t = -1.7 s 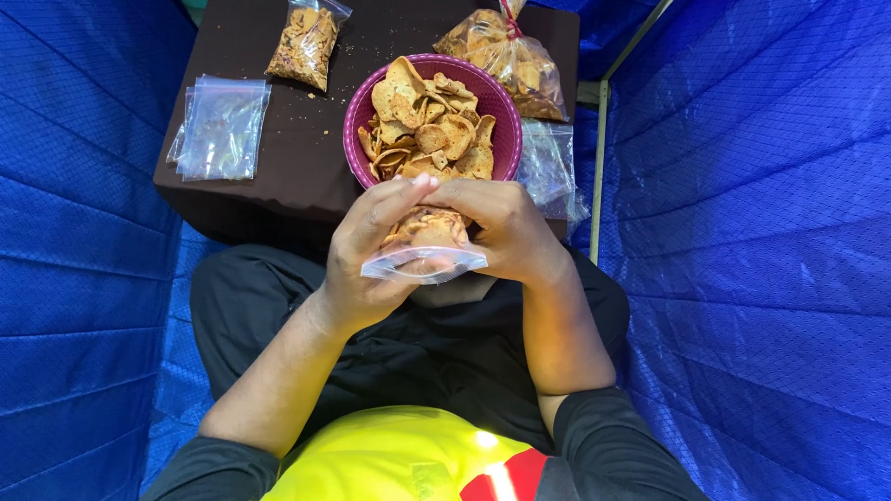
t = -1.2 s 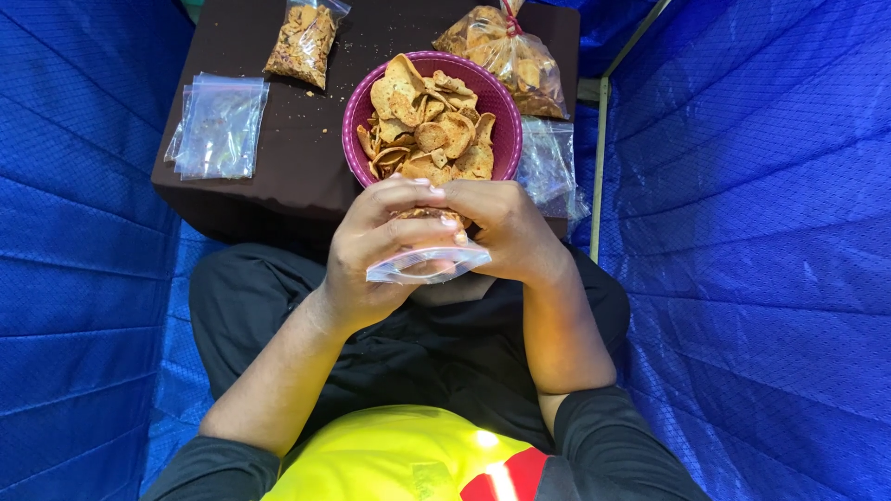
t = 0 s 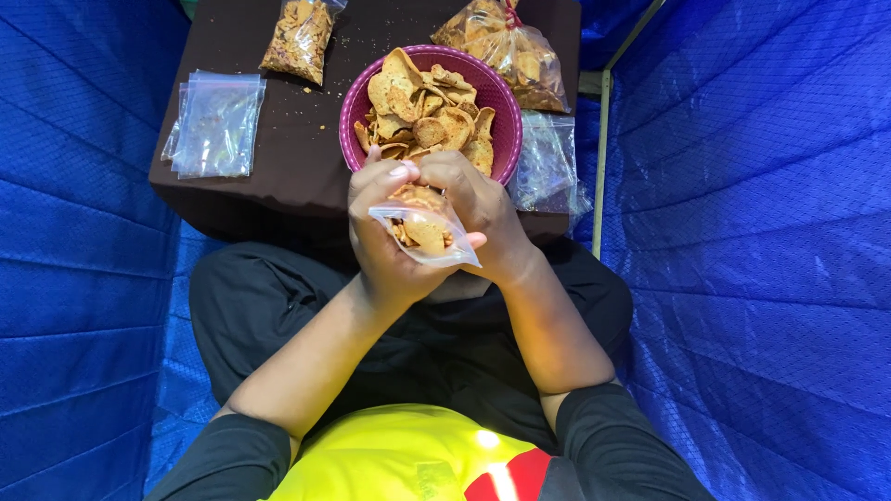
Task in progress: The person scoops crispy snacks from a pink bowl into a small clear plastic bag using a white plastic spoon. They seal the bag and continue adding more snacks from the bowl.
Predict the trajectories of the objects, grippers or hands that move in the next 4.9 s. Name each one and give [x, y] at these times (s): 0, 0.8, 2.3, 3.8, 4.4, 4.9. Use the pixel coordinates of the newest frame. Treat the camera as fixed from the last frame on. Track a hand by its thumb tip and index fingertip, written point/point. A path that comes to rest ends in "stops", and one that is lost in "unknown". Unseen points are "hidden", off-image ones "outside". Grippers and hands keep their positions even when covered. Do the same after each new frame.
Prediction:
small clear zip bag of chips: [423, 228] [327, 148] [321, 144] [329, 154] stops
white plastic spoon: hidden [444, 194] [404, 166] [435, 148] [432, 146] [408, 146]
left hand: [493, 242]/[400, 175] [377, 193]/[307, 99] [355, 181]/[334, 111] [363, 196]/[333, 116] stops
right hand: [469, 251]/[411, 170] [475, 196]/[478, 185] [421, 189]/[415, 187] [479, 151]/[471, 157] [481, 148]/[473, 155] [449, 173]/[442, 165]

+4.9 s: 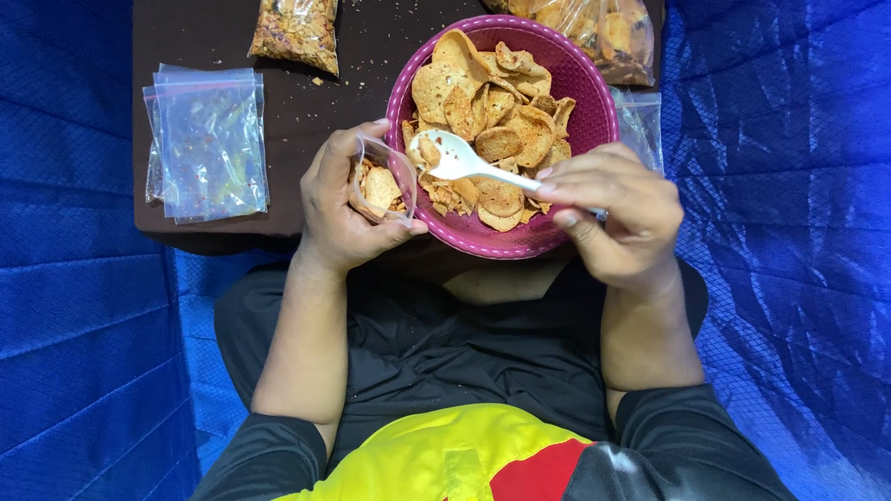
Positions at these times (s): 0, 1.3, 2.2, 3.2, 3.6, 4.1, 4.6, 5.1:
white plastic spoon: [490, 171] [507, 222] [498, 212] [485, 203] [486, 187] [475, 178] [495, 186] [482, 188]
right hand: [551, 209]/[537, 195] [557, 202]/[564, 191] [519, 218]/[515, 223] [523, 222]/[499, 212] [550, 209]/[528, 198] [538, 234]/[523, 215] [572, 222]/[547, 207] [527, 218]/[513, 214]

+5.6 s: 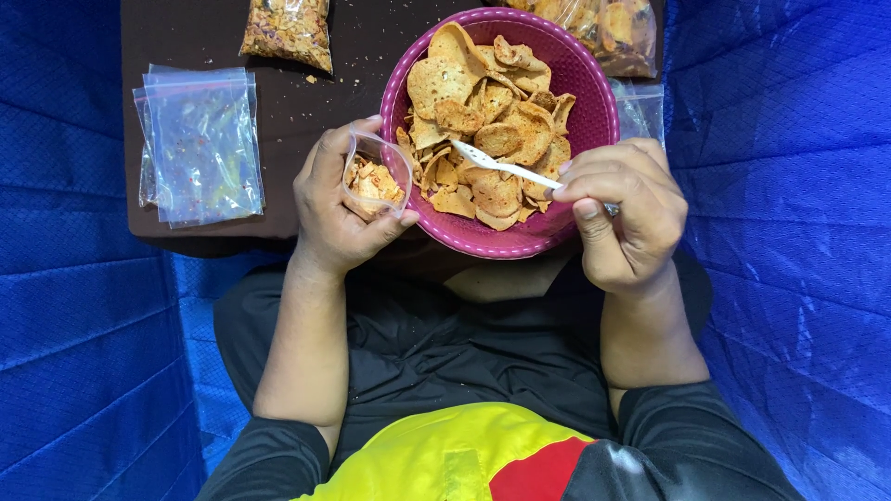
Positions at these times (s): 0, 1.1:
white plastic spoon: [511, 168] [505, 190]
right hand: [580, 204]/[556, 194] [553, 210]/[544, 217]

